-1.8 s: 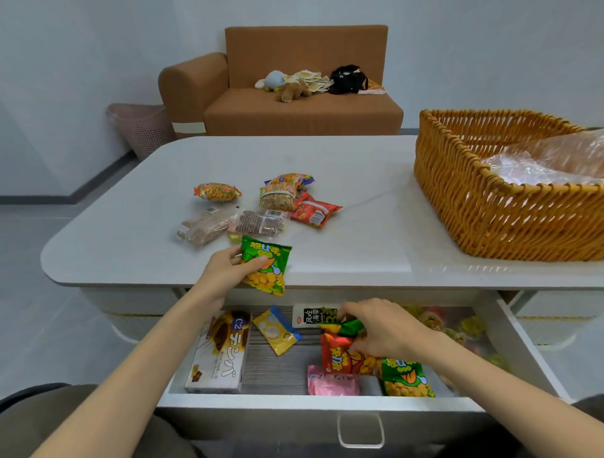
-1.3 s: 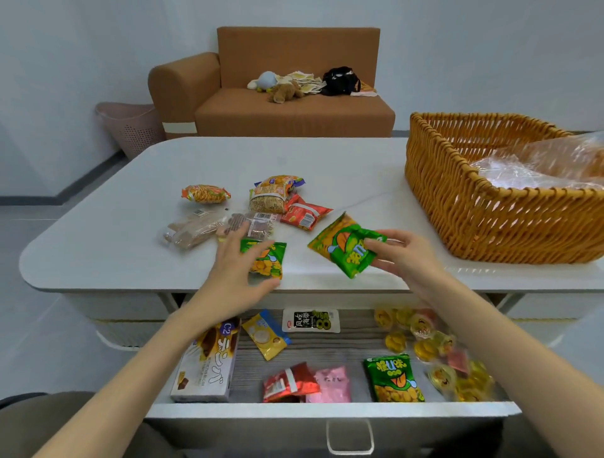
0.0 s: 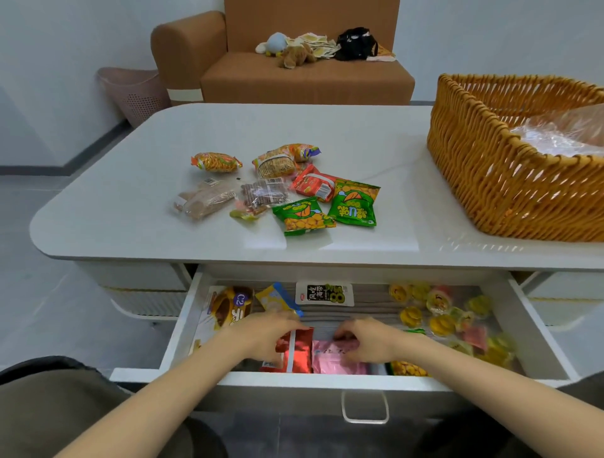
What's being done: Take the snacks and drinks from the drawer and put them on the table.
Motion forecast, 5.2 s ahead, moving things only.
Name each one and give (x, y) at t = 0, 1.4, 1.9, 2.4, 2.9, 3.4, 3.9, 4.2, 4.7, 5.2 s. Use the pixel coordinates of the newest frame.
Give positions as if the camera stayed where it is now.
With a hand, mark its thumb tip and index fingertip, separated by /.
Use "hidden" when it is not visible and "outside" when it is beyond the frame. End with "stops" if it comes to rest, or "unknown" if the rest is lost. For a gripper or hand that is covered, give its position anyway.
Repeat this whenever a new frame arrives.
green snack bag: (410, 364) (410, 364) (410, 364) (410, 364) (410, 364) (388, 347) (368, 327) (344, 274) (293, 227) (296, 220)
red snack bag: (293, 351) (248, 206) (265, 207) stops
pink snack packet: (337, 358) (349, 233) (335, 212) (348, 205) stops
pink and green jelly cups: (469, 343) (469, 343) (469, 343) (469, 343) (469, 343) (455, 347) (449, 358) (429, 355) (390, 350) (386, 345)
left hand: (286, 358)/(310, 321) (253, 213)/(251, 207) (283, 226)/(286, 204) (327, 241)/(341, 220) (410, 343)/(405, 312) (393, 367)/(387, 323) (374, 331)/(370, 300) (349, 277)/(346, 257) (295, 224)/(292, 216) (291, 222)/(277, 206)
right hand: (342, 357)/(336, 338) (362, 253)/(365, 243) (343, 234)/(340, 213) (383, 255)/(376, 245) (459, 348)/(443, 299) (449, 344)/(431, 318) (435, 357)/(420, 340) (407, 341)/(393, 329) (383, 337)/(368, 332) (381, 356)/(362, 336)

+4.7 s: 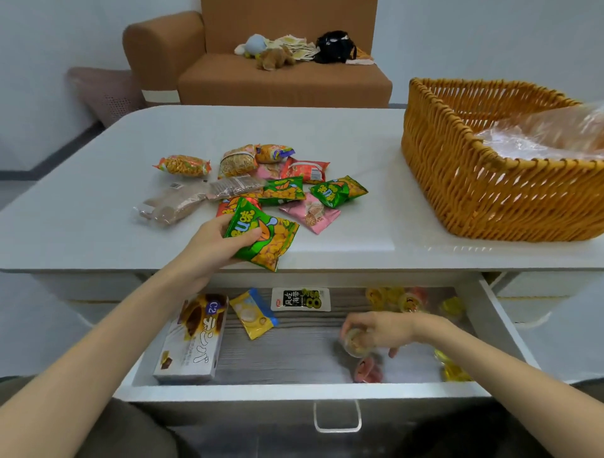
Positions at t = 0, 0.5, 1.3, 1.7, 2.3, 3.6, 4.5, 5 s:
green snack bag: (261, 233) (267, 226) (284, 222) stops
white and black seaweed packet: (301, 298) (301, 298) (301, 298) (301, 298) (302, 296) (340, 284) (347, 228) (350, 214)
pink and green jelly cups: (362, 355) (358, 351) (356, 203) (366, 198) (380, 190) stops
two yellow jelly cups: (394, 323) (394, 323) (394, 323) (394, 323) (386, 324) (391, 273) (389, 218) (380, 203)
left hand: (262, 231)/(260, 222) (261, 228)/(247, 212) (280, 252)/(288, 245) (290, 247)/(297, 222) (323, 316)/(332, 293) (332, 282)/(334, 275) (361, 247)/(358, 236) (354, 232)/(355, 211)
right hand: (357, 342)/(343, 337) (354, 362)/(336, 342) (362, 237)/(352, 213) (359, 228)/(357, 203) (385, 334)/(374, 303) (384, 272)/(377, 265) (390, 243)/(388, 216) (389, 230)/(377, 208)

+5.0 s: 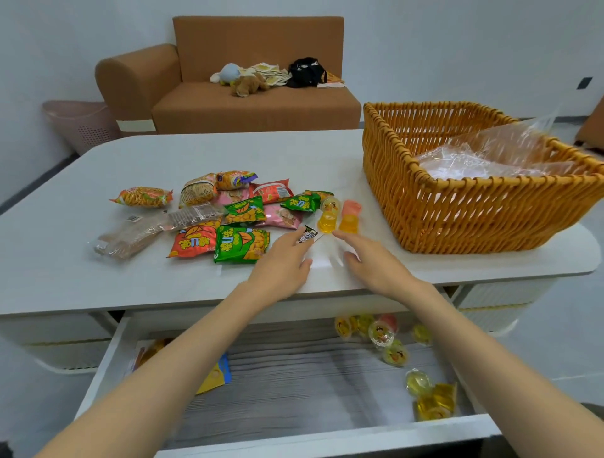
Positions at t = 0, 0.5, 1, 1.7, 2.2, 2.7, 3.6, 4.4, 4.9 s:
green snack bag: (242, 244) (242, 244) (242, 244) (242, 244) (242, 244) (242, 244) (231, 204) stops
yellow and blue packet: (214, 374) (214, 374) (208, 373) (223, 369) (229, 360) (155, 277) (160, 240) stops
two green jelly cups: (388, 344) (368, 333) (369, 326) (356, 343) (346, 346) (252, 273) (201, 224) (208, 228) (208, 228)
yellow jelly cup: (343, 327) (343, 327) (343, 327) (343, 327) (343, 327) (343, 327) (343, 327) (343, 327) (318, 353)
pink and green jelly cups: hidden hidden hidden hidden hidden hidden hidden (368, 354) (373, 339)
left hand: (310, 255)/(312, 233) (251, 374)/(262, 343) (221, 392)/(231, 332) (223, 376)/(240, 349) (242, 357)/(238, 350) (166, 268)/(143, 249) (152, 263)/(157, 232) (280, 346)/(289, 314) (320, 370)/(326, 343)
right hand: (344, 251)/(334, 229) (355, 344)/(345, 327) (371, 343)/(356, 308) (357, 356)/(346, 330) (333, 357)/(328, 339) (236, 278)/(220, 261) (194, 225)/(186, 208) (362, 345)/(355, 330) (378, 369)/(369, 341)

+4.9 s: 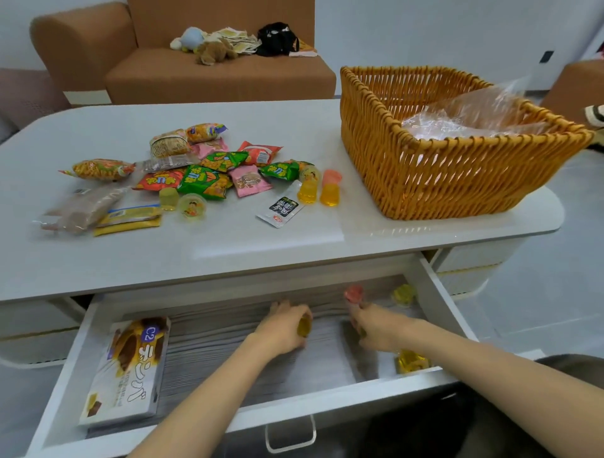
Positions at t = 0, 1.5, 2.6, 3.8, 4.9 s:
yellow jelly cup: (303, 325) (245, 214) (251, 190) stops
pink and green jelly cups: (357, 307) (316, 220) (317, 211) (312, 197) (312, 197)
green and yellow jelly cups: (404, 338) (404, 338) (404, 338) (404, 338) (405, 292)
left hand: (307, 341)/(311, 314) (251, 216)/(239, 188) (262, 206)/(257, 177) (359, 301)/(375, 281) (414, 365)/(422, 342)
right hand: (363, 335)/(353, 310) (309, 222)/(312, 199) (309, 213)/(321, 224) (420, 348)/(411, 325) (402, 300)/(399, 276)

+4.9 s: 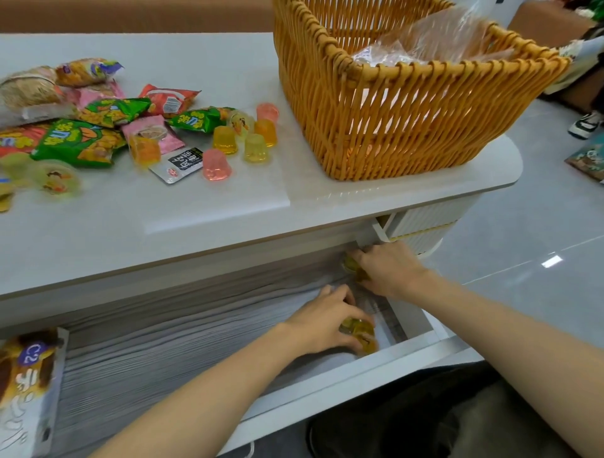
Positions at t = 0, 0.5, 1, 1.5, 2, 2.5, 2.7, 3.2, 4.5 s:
white biscuit box: (26, 392) (26, 392) (26, 392) (26, 392) (26, 392) (26, 392) (26, 392) (26, 392) (124, 368)
two yellow jelly cups: (244, 136) (244, 136) (244, 136) (244, 136) (244, 136) (252, 117) (249, 116) (245, 111) (245, 111)
yellow jelly cup: (145, 151) (145, 151) (145, 151) (145, 151) (145, 151) (138, 128) (133, 131) (120, 89) (120, 89)
pink and green jelly cups: (235, 157) (235, 157) (235, 157) (235, 157) (235, 157) (233, 139) (230, 137) (182, 117) (182, 117)
two yellow jelly cups: (359, 334) (303, 325) (201, 327) (138, 206) (141, 192) (170, 157) (164, 155) (145, 94) (145, 94)
green and yellow jelly cups: (356, 265) (345, 283) (278, 314) (236, 182) (237, 175) (233, 141) (230, 146) (241, 140) (241, 140)
left hand: (367, 345)/(375, 318) (307, 335)/(318, 310) (211, 341)/(229, 300) (149, 214)/(143, 181) (159, 217)/(135, 162) (182, 170)/(170, 126) (177, 182)/(159, 120) outside (82, 425)/(96, 325)
right hand: (354, 272)/(351, 246) (346, 288)/(335, 252) (285, 326)/(260, 255) (235, 202)/(233, 148) (227, 197)/(224, 147) (226, 156)/(216, 114) (227, 158)/(211, 108) (92, 259)/(63, 243) (167, 386)/(127, 321)

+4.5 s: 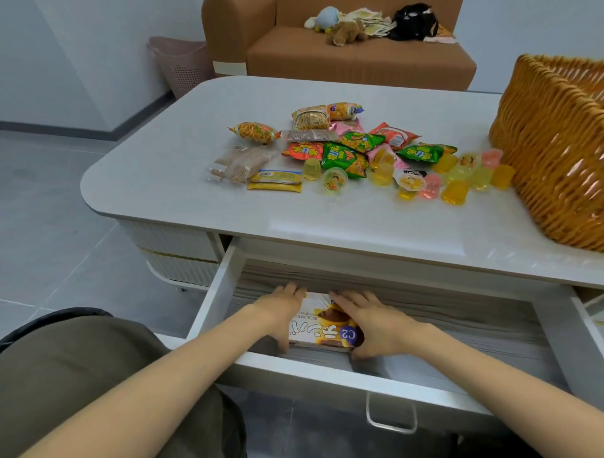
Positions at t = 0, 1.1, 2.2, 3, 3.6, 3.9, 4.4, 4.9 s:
white biscuit box: (323, 322) (400, 208) (412, 165) stops
white drawer with metal handle: (391, 400) (391, 400) (391, 400) (393, 327) (391, 294) (391, 294) (391, 294) hidden
left hand: (288, 347)/(306, 284) (371, 221)/(386, 205) (384, 218)/(383, 171) (332, 291)/(351, 216) (315, 278)/(336, 237) (344, 252)/(362, 210) (400, 174)/(403, 128) (410, 115)/(407, 94)
right hand: (347, 351)/(329, 290) (416, 222)/(396, 208) (411, 240)/(399, 202) (419, 316)/(414, 234) (423, 291)/(411, 246) (429, 280)/(414, 236) (467, 201)/(462, 161) (438, 124)/(436, 102)

